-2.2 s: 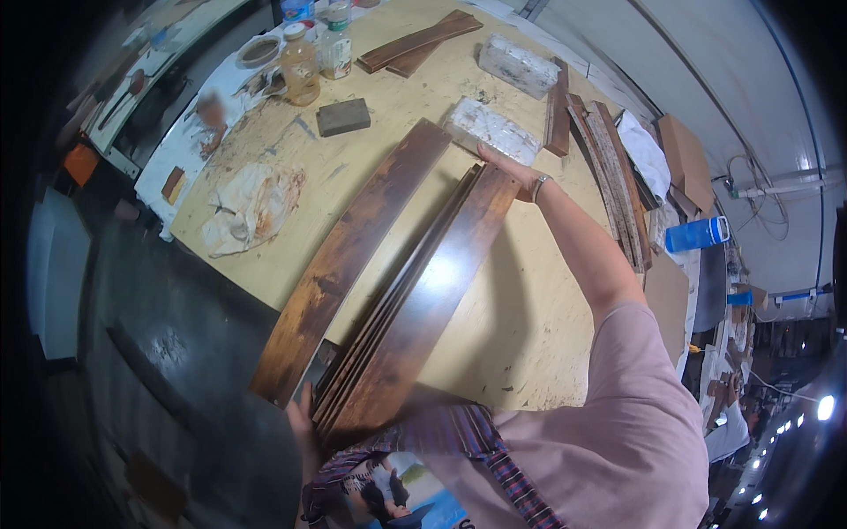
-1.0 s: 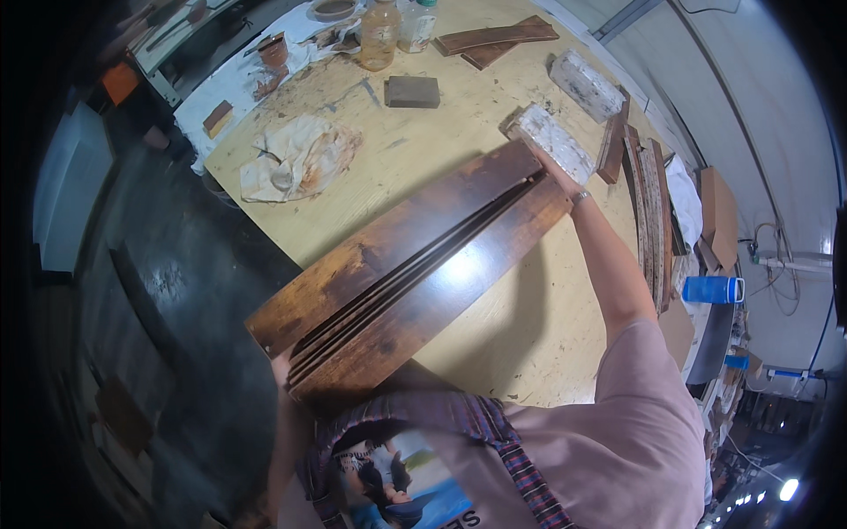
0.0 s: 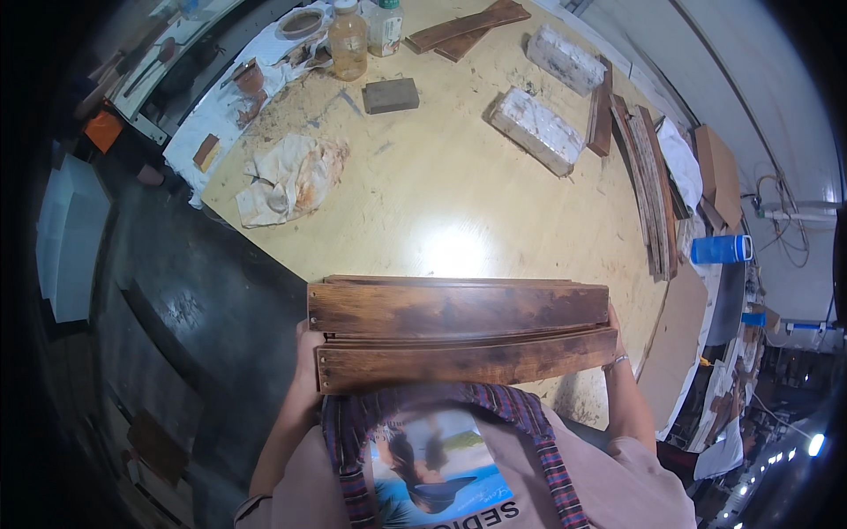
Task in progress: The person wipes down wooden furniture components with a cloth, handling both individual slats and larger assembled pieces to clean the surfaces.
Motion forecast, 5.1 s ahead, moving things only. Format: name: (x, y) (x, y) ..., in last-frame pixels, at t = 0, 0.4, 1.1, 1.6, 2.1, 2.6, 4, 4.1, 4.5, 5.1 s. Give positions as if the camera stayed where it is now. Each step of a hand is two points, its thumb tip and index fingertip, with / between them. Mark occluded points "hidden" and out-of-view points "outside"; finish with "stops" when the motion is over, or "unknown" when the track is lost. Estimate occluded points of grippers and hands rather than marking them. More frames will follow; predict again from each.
stack of dark wooden slats: (461, 333) (466, 329) (488, 297) (487, 297) (505, 285) (503, 297) (456, 251) (459, 256) (471, 266) (471, 266)
stained white cloth: (291, 180) (291, 180) (291, 180) (291, 180) (291, 180) (291, 180) (291, 180) (291, 180) (290, 179) (318, 114)
left hand: (331, 321)/(342, 320) (336, 308)/(349, 303) (383, 232)/(383, 247) (404, 168)/(413, 177) (427, 171)/(446, 182) (414, 181)/(441, 197) (464, 195)/(464, 213) (458, 189)/(462, 201) (310, 188)/(311, 179) (315, 76)/(312, 76)
right hand: (606, 300)/(584, 298) (611, 314)/(590, 310) (620, 344)/(602, 333) (636, 373)/(600, 362) (637, 364)/(613, 359) (627, 378)/(600, 367) (402, 278)/(410, 269) (402, 279)/(410, 270) (351, 314)/(357, 298) (374, 139)/(371, 144)

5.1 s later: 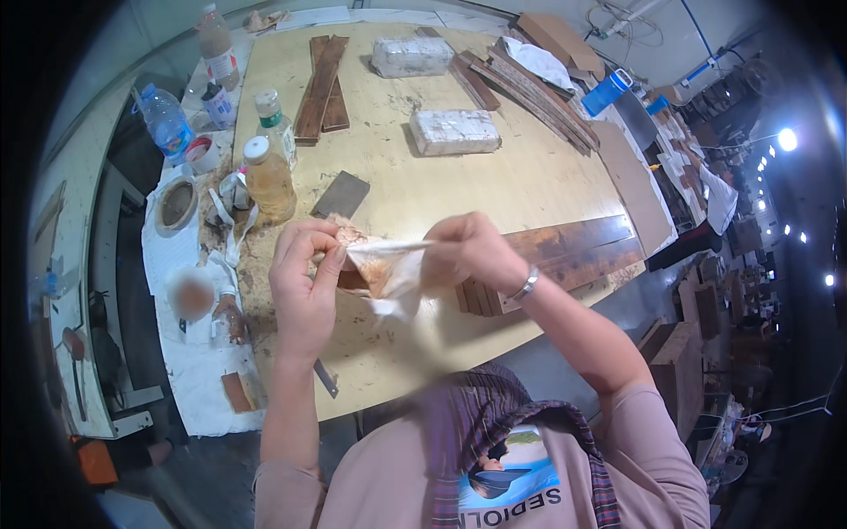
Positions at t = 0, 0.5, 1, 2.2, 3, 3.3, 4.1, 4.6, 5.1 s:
stained white cloth: (386, 271) (447, 260) (369, 309) (386, 271) (317, 295) (325, 275) (336, 275) (326, 305) (335, 304)
white-capped bottle of amber liquid: (269, 181) (269, 181) (269, 181) (269, 181) (266, 185) (339, 213) (389, 209) (288, 174) (276, 212)
left hand: (339, 244)/(335, 246) (407, 294)/(401, 273) (366, 220)/(379, 229) (349, 277)/(358, 257) (290, 295)/(296, 281) (298, 272)/(302, 257) (315, 272)/(321, 258) (306, 317)/(314, 297) (312, 316)/(324, 300)
right hand: (428, 250)/(424, 254) (428, 195)/(429, 203) (391, 299)/(392, 253) (428, 225)/(419, 233) (266, 215)/(256, 168) (346, 212)/(324, 194) (396, 205)/(378, 189) (279, 205)/(275, 155) (350, 235)/(351, 228)

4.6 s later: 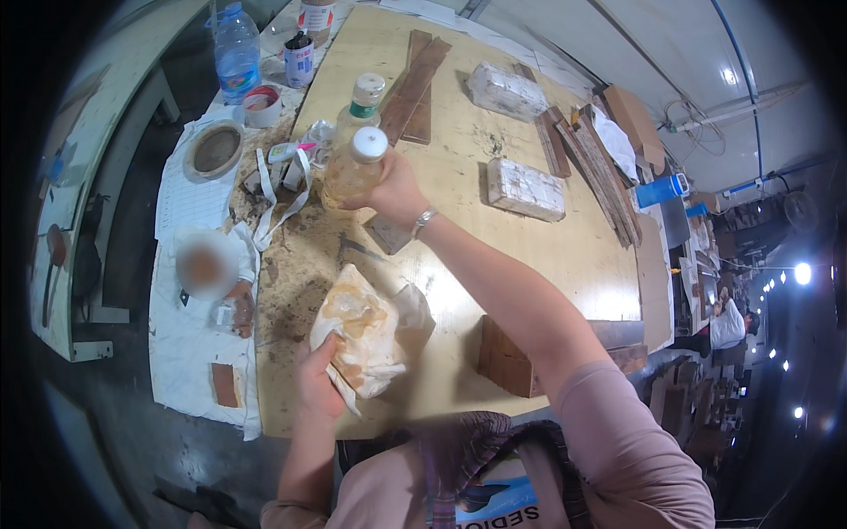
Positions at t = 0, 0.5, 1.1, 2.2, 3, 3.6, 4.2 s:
stained white cloth: (357, 333) (365, 334) (419, 347) (430, 347) (430, 335) (435, 353) (439, 346)
dark gray sanding block: (388, 234) (401, 211) (405, 189) stops
left hand: (330, 337)/(341, 315) (335, 335)/(350, 320) (491, 366)/(497, 324) (506, 377)/(510, 344) (489, 365)/(492, 333) (477, 417)/(497, 390) (497, 411)/(504, 383)
right hand: (339, 208)/(351, 148) (397, 261)/(398, 252) (544, 366)/(559, 317) (551, 368)/(561, 315) stops

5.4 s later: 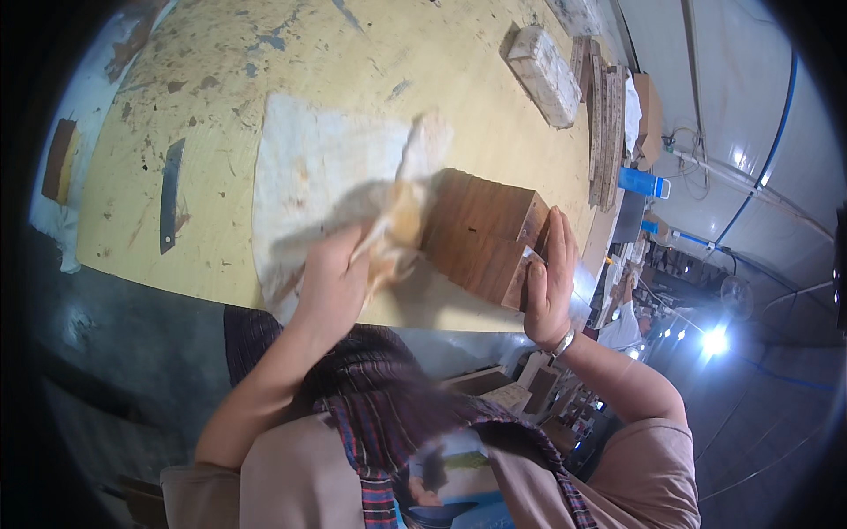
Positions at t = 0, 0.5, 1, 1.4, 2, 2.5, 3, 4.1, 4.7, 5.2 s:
stained white cloth: (347, 198) (351, 173) (371, 239) (359, 159) (334, 91) (419, 96) (445, 173) (355, 147) (298, 162) (329, 162)
white-capped bottle of amber liquid: outside outside outside outside outside outside outside outside outside (332, 52)
left hand: (377, 258)/(391, 236) (407, 236)/(424, 188) (348, 281)/(384, 259) (317, 117)/(340, 120) (353, 0)/(380, 39) (354, 178)/(382, 103) (304, 198)/(334, 162) (398, 85)/(377, 92) outside (261, 119)/(347, 31)
right hand: (529, 267)/(558, 213) (523, 264)/(556, 209) (498, 290)/(570, 174) (428, 156)/(409, 145) (369, 164)/(394, 110) (511, 97)/(482, 123) (562, 121)/(545, 109) (380, 168)/(386, 162) (323, 179)/(307, 167) (390, 139)/(359, 130)

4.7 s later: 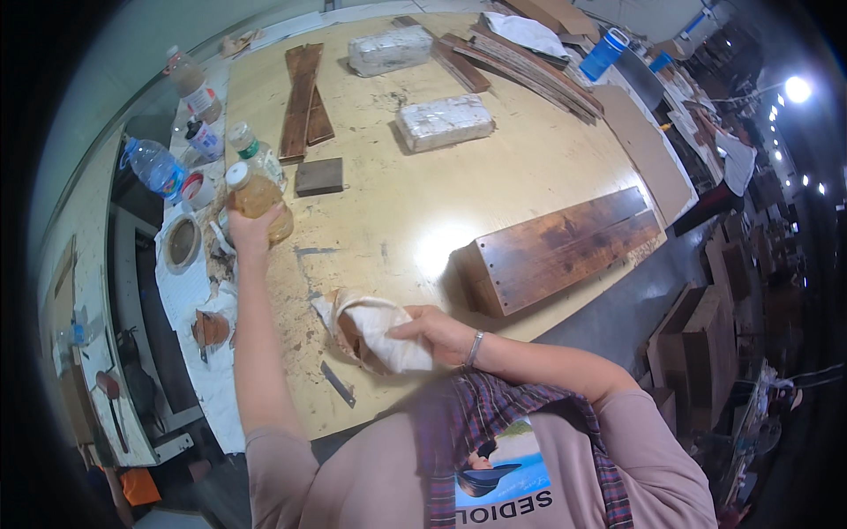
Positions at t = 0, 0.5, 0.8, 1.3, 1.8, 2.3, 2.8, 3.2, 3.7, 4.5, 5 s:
stained white cloth: (375, 331) (386, 319) (387, 316) (383, 316) (385, 317) (602, 298) (686, 292) (613, 276) (617, 272) (621, 269) (628, 267)
white-capped bottle of amber liquid: (258, 202) (334, 309) (350, 342) (335, 343) (321, 326) (278, 235) (303, 239) (303, 239) hidden hidden hidden
left hand: (282, 205)/(250, 185) (343, 334)/(331, 280) (350, 366)/(344, 321) (340, 361)/(323, 319) (330, 342)/(307, 297) (275, 236)/(250, 210) (254, 266)/(229, 253) (581, 166)/(560, 184) (564, 169)/(539, 195) (579, 170)/(553, 199) (602, 181)/(566, 202)
right hand: (389, 329)/(381, 327) (399, 286)/(384, 295) (402, 288)/(382, 296) (402, 288)/(380, 295) (413, 287)/(386, 291) (678, 289)/(645, 266) (717, 303)/(706, 283) (620, 269)/(612, 267) (608, 255)/(607, 257) (611, 249)/(617, 265) (620, 239)/(621, 256)

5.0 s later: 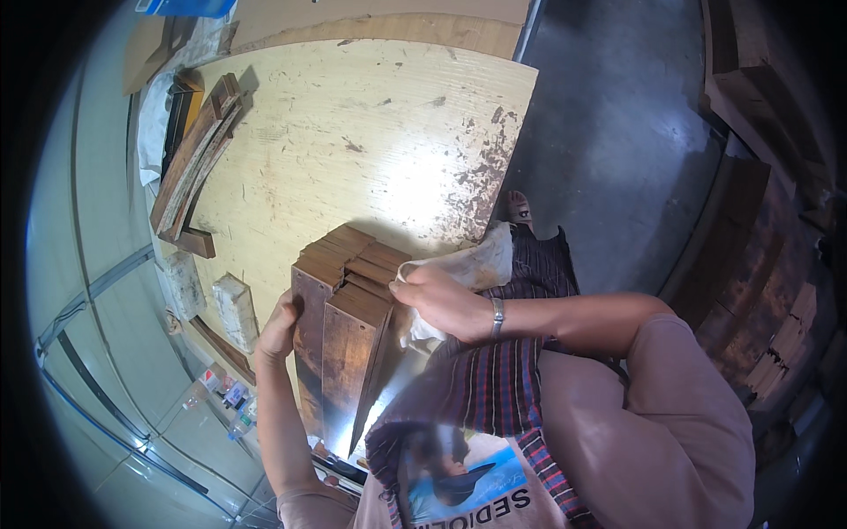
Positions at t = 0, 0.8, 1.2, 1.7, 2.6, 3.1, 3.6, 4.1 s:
stained white cloth: (457, 275) (446, 192) (442, 187) (436, 190) (422, 208) (423, 202) (416, 187) (434, 202)
left hand: (281, 298)/(320, 283) (339, 334)/(295, 292) (372, 350)/(297, 302) (370, 356)/(296, 308) (302, 323)/(297, 275) (330, 324)/(314, 280) stops
right hand: (389, 285)/(409, 311) (375, 253)/(395, 262) (369, 258)/(377, 263) (352, 257)/(358, 255) (407, 332)/(412, 295) (386, 320)/(397, 289) (349, 261)/(365, 260) (412, 296)/(417, 286)

